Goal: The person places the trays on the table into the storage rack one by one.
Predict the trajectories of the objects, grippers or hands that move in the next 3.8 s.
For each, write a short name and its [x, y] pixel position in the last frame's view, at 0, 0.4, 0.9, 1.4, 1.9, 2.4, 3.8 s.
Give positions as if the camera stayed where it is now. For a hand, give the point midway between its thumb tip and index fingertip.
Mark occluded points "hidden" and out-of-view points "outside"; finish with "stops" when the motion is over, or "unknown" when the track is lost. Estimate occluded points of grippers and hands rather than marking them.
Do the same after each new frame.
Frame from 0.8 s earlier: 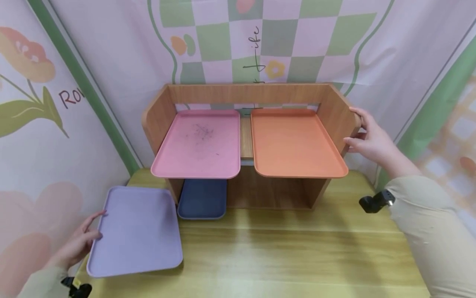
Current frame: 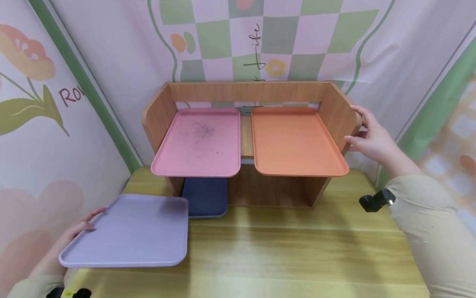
purple plastic tray: [134, 229] [176, 226] [239, 225] [271, 211] [277, 208] [278, 208] [277, 198]
left hand: [111, 218] [150, 212] [214, 212] [249, 203] [258, 204] [258, 205] [258, 212]

